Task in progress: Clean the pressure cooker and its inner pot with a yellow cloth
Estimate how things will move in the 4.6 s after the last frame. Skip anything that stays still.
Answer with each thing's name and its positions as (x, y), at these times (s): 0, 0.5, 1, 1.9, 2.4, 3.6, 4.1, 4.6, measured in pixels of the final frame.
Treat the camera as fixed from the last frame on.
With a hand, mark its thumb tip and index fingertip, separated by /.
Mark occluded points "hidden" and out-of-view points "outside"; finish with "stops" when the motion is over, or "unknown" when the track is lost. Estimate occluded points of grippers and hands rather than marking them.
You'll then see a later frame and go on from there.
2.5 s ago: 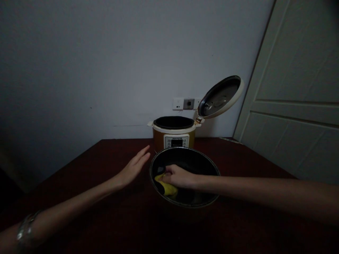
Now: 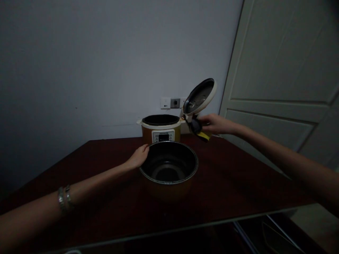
yellow cloth: (199, 130) (207, 163) (208, 172) stops
orange and black inner pot: (169, 169) (169, 169) (169, 169) (169, 168) (170, 136) (159, 101) (160, 107) (160, 109)
left hand: (149, 146)/(150, 144) (148, 146)/(150, 144) (149, 147)/(150, 145) (143, 155)/(144, 155) (135, 120)/(134, 123) (143, 93)/(139, 91) (145, 99)/(141, 98) (145, 103)/(143, 102)
right hand: (197, 130)/(195, 130) (208, 163)/(203, 163) (200, 160)/(199, 158) (190, 155)/(187, 154) (194, 112)/(193, 113) (176, 92)/(178, 91) (175, 98)/(179, 97) (175, 102)/(178, 101)

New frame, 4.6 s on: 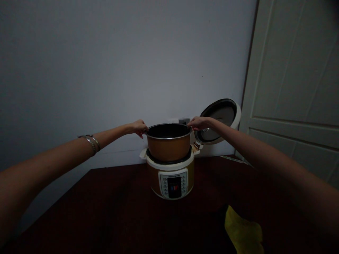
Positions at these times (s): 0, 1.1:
orange and black inner pot: (168, 142) (169, 149)
left hand: (150, 133)/(147, 133) (150, 147)/(149, 148)
right hand: (186, 129)/(190, 129) (187, 143)/(189, 143)

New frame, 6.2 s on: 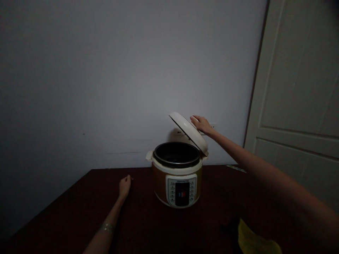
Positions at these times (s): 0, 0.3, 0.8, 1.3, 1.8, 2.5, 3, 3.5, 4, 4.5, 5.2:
pressure cooker lid: (189, 133) (187, 136) (179, 147) (177, 152) stops
right hand: (190, 118)/(189, 121) (186, 120)/(185, 122) (173, 132)/(175, 127) (169, 139)/(171, 132) (168, 143)/(169, 135) (238, 156)/(230, 153) (233, 186)/(231, 182) stops

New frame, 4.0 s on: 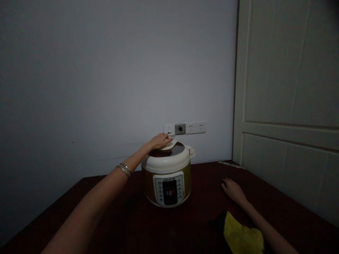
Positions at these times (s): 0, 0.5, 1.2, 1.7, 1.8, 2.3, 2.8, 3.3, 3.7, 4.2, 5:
right hand: (223, 184)/(222, 181) (223, 184)/(222, 181) (223, 184)/(222, 181) (223, 184)/(222, 181) (223, 184)/(222, 181) (223, 184)/(222, 181) (223, 184)/(222, 181) (223, 184)/(223, 182) (223, 184)/(223, 181) (223, 184)/(223, 182) (235, 224)/(229, 202)

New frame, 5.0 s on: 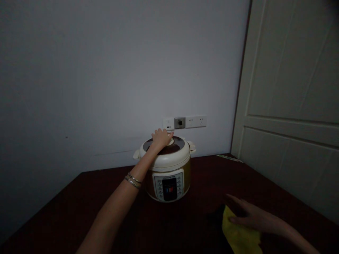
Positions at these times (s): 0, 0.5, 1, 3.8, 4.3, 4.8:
yellow cloth: (240, 232) (206, 240) (200, 236) stops
pressure cooker: (166, 172) (166, 172) hidden (166, 183) (164, 183) (161, 182)
pressure cooker lid: (165, 150) (164, 149) hidden (152, 157) (153, 158) (168, 159)
right hand: (232, 217)/(226, 194) (213, 233)/(205, 208) (204, 162)/(202, 160) unknown

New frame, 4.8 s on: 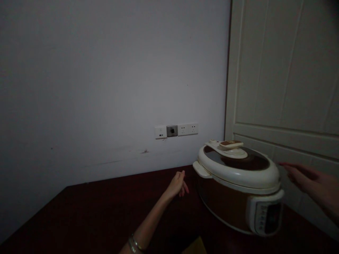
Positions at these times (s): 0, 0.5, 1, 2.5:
yellow cloth: (196, 248) (197, 248) (226, 242) (231, 240)
left hand: (185, 169)/(186, 176) (163, 183)/(165, 190) (148, 201)/(145, 197) unknown

